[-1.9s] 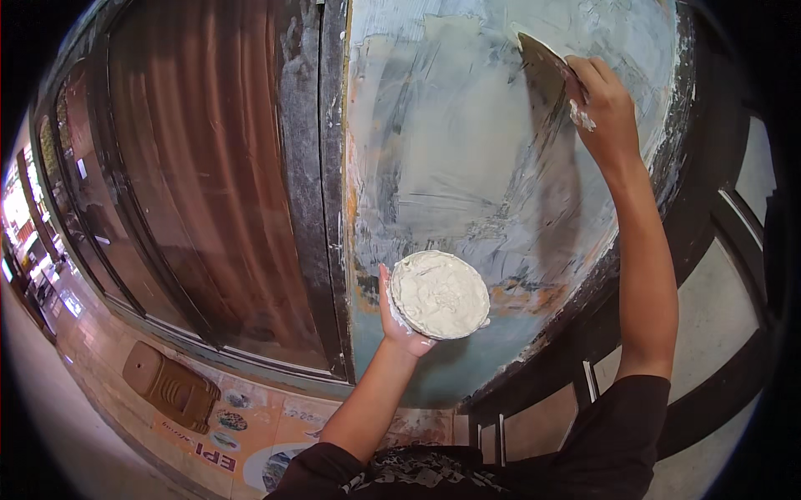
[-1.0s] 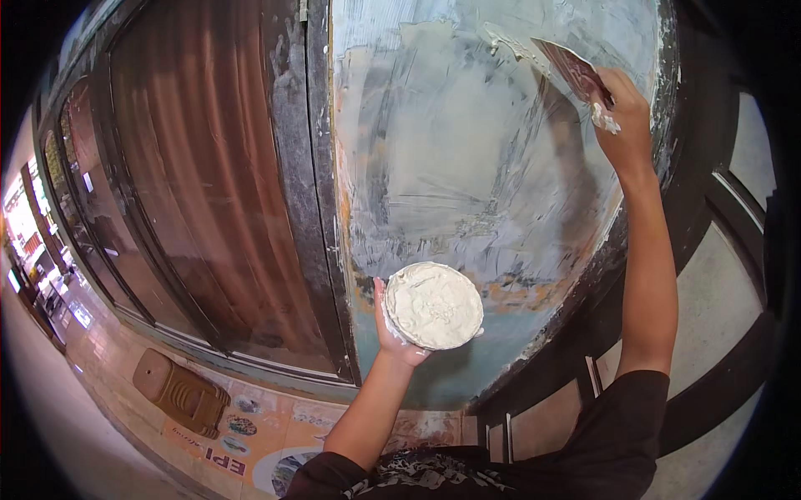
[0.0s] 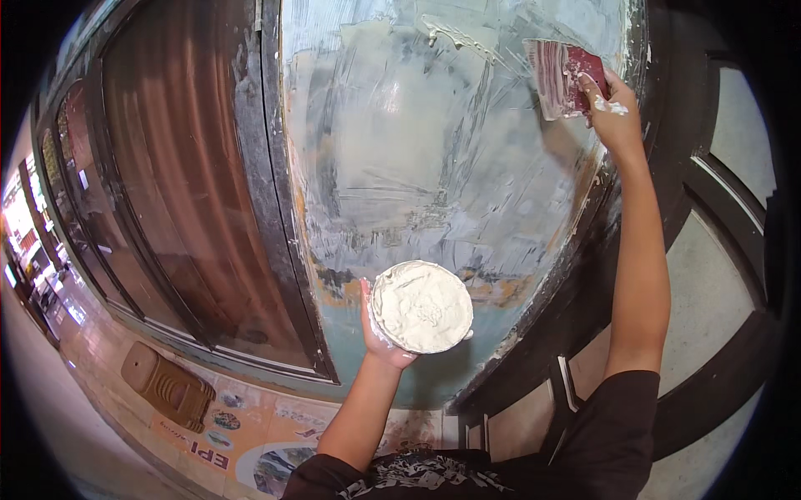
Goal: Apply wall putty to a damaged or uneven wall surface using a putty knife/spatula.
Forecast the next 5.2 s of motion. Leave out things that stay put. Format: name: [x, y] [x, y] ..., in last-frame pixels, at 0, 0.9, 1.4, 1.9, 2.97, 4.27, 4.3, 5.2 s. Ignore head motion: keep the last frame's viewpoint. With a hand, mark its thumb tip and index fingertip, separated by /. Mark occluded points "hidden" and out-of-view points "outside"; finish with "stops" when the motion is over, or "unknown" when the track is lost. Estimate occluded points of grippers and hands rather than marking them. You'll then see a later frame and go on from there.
round tub of white putty: [422, 306] [377, 300] [366, 286] [362, 291] [362, 293] [355, 300] [354, 299] [347, 306]
red putty scraper: [566, 79] [464, 34] [534, 51] [529, 24] [465, 42] [467, 38] [466, 38] [448, 112]
left hand: [361, 281]/[418, 266] [314, 282]/[366, 259] [311, 263]/[361, 245] [310, 269]/[357, 253] [307, 275]/[354, 256] [305, 281]/[349, 265] [305, 281]/[349, 265] [299, 286]/[342, 272]
right hand: [582, 76]/[582, 76] [484, 21]/[487, 18] [544, 42]/[545, 43] [544, 15]/[545, 17] [483, 23]/[486, 20] [482, 75]/[458, 41] [480, 74]/[457, 40] [446, 145]/[436, 115]

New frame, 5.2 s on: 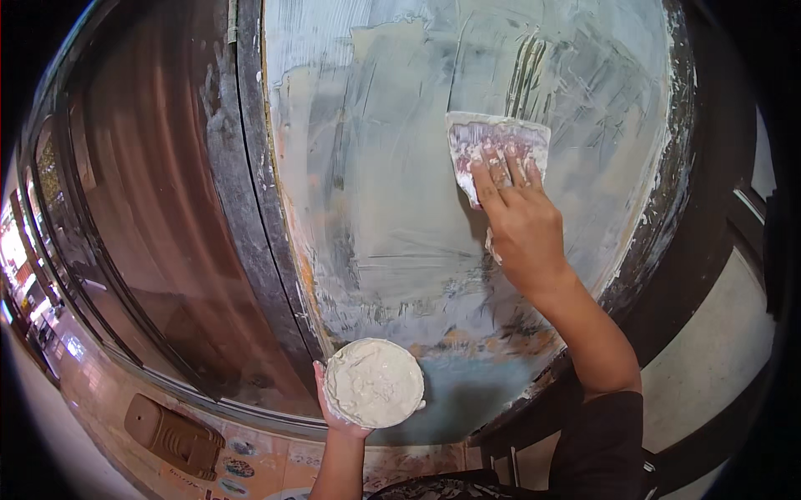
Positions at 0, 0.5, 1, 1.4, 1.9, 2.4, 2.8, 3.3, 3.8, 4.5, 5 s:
round tub of white putty: [373, 382] [374, 392] [382, 387] [379, 395] [376, 402] [373, 405] [371, 408] [385, 410] [400, 422] [395, 424] [386, 427]
red putty scraper: [497, 154] [534, 104] [525, 48] [477, 224] [479, 192] [501, 247] [469, 244] [431, 340] [426, 352] [411, 373] [402, 379]
left hand: [313, 363]/[363, 344] [314, 372]/[362, 353] [322, 368]/[372, 350] [321, 377]/[369, 359] [318, 384]/[367, 366] unknown
right hand: [494, 197]/[483, 158] [541, 154]/[520, 110] [538, 117]/[518, 60] [482, 265]/[469, 227] [481, 240]/[457, 197] [525, 249]/[516, 234] [489, 234]/[493, 223] [472, 332]/[459, 320] [448, 349]/[442, 340] [441, 367]/[428, 360] [439, 382]/[425, 372]

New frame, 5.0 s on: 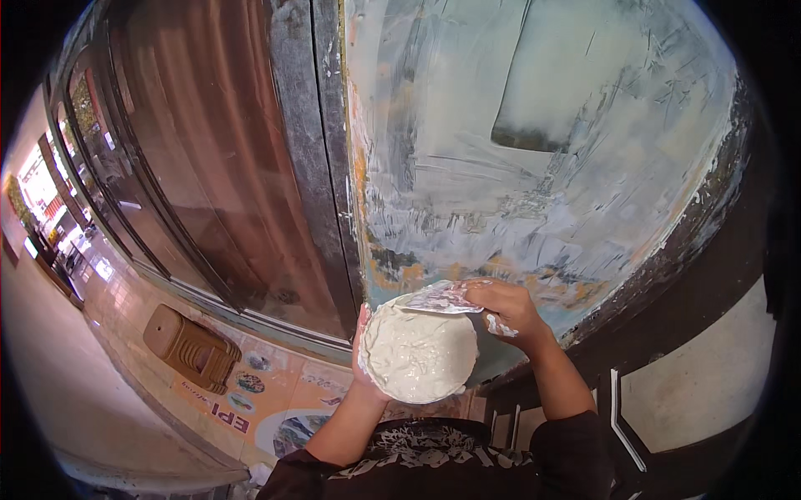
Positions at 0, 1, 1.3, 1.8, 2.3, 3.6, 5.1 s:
round tub of white putty: [415, 348] [396, 351] [401, 355] [409, 361] [415, 371] [428, 364] [426, 354]
red putty scraper: [441, 299] [478, 334] [460, 357] [459, 355] [464, 363] [484, 352] [590, 36]
right hand: [478, 310]/[467, 295] [505, 347]/[511, 335] [493, 370]/[495, 359] [489, 366]/[482, 357] [495, 367]/[487, 358] [515, 356]/[507, 347] [615, 47]/[611, 37]

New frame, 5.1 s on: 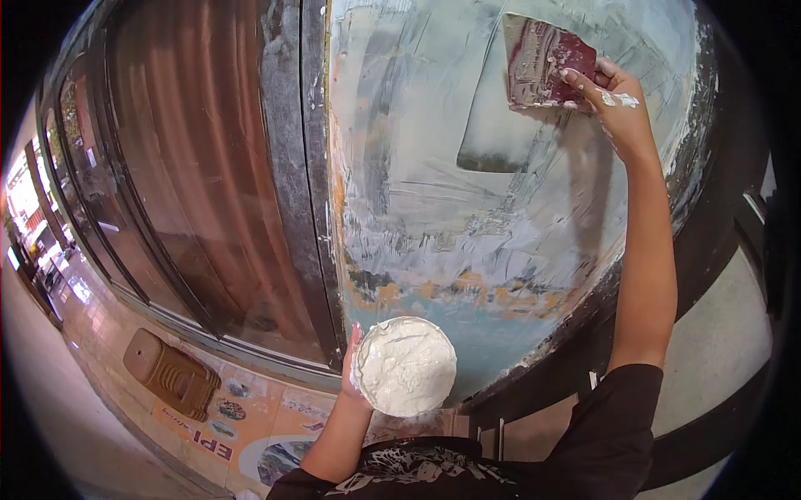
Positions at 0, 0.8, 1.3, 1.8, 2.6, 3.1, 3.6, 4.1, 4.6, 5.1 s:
red putty scraper: [547, 62] [535, 87] [556, 83] [483, 169] [550, 56] [516, 136] [491, 166] [514, 140] [508, 153] [522, 156]
left hand: [352, 324]/[404, 321] [352, 322]/[405, 319] [350, 325]/[402, 322] [349, 326]/[399, 324] [343, 327]/[393, 322] [344, 329]/[395, 325] [337, 330]/[388, 324] unknown
right hand: [569, 71]/[567, 61] [559, 68]/[557, 61] [574, 62]/[571, 56] [512, 153]/[506, 143] [579, 46]/[582, 46] [509, 185]/[507, 175] [519, 183]/[527, 182] [535, 131]/[550, 131] [497, 196]/[498, 190] [547, 192]/[546, 182]

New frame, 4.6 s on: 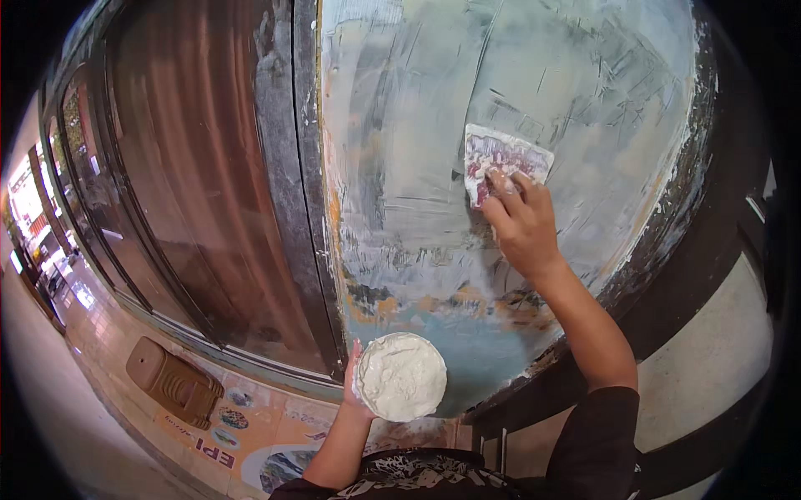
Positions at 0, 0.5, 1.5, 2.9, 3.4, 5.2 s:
round tub of white putty: [388, 378] [388, 377] [397, 378] [402, 381] [410, 380] [384, 365]
red putty scraper: [504, 165] [518, 169] [510, 144] [480, 152] [473, 185] [439, 186]
right hand: [493, 209]/[494, 204] [544, 205]/[542, 195] [551, 165]/[547, 146] [513, 136]/[513, 128] [512, 166]/[510, 157] [465, 182]/[466, 171]

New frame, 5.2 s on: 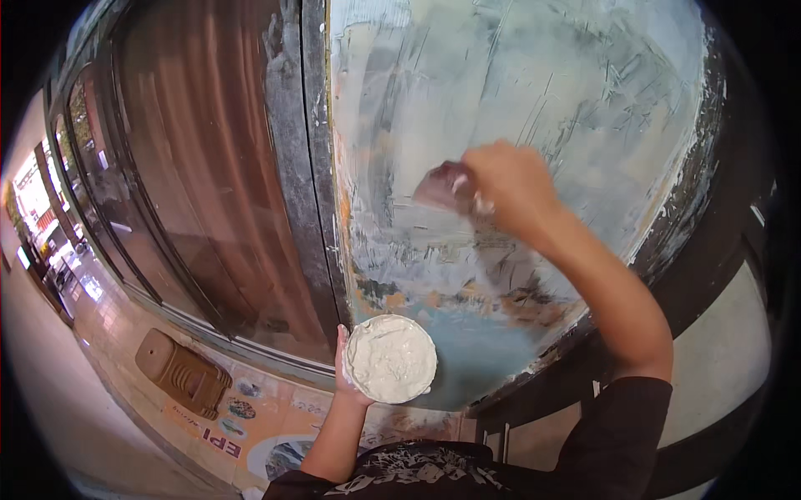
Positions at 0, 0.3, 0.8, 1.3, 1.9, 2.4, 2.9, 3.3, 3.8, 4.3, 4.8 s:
round tub of white putty: [390, 359] [380, 356] [387, 356] [399, 349] [413, 351] [422, 351] [419, 351] [417, 350] [412, 346] [407, 344] [394, 344]
red putty scraper: [447, 187] [512, 129] [568, 84] [586, 81] [564, 126] [602, 88] [614, 74] [527, 165] [521, 153] [490, 183] [497, 145]
left hand: [336, 326]/[388, 318] [329, 325]/[379, 316] [338, 326]/[389, 318] [346, 318]/[397, 310] [362, 322]/[411, 312] [369, 325]/[418, 313] unknown
right hand: [472, 183]/[474, 172] [537, 128]/[540, 120] [581, 88]/[582, 82] [592, 95]/[594, 86] [589, 128]/[590, 120] [616, 93]/[615, 88] [626, 77]/[626, 67] [569, 158]/[563, 143] [556, 141]/[557, 130] [526, 162]/[522, 145] [520, 136]/[523, 119]

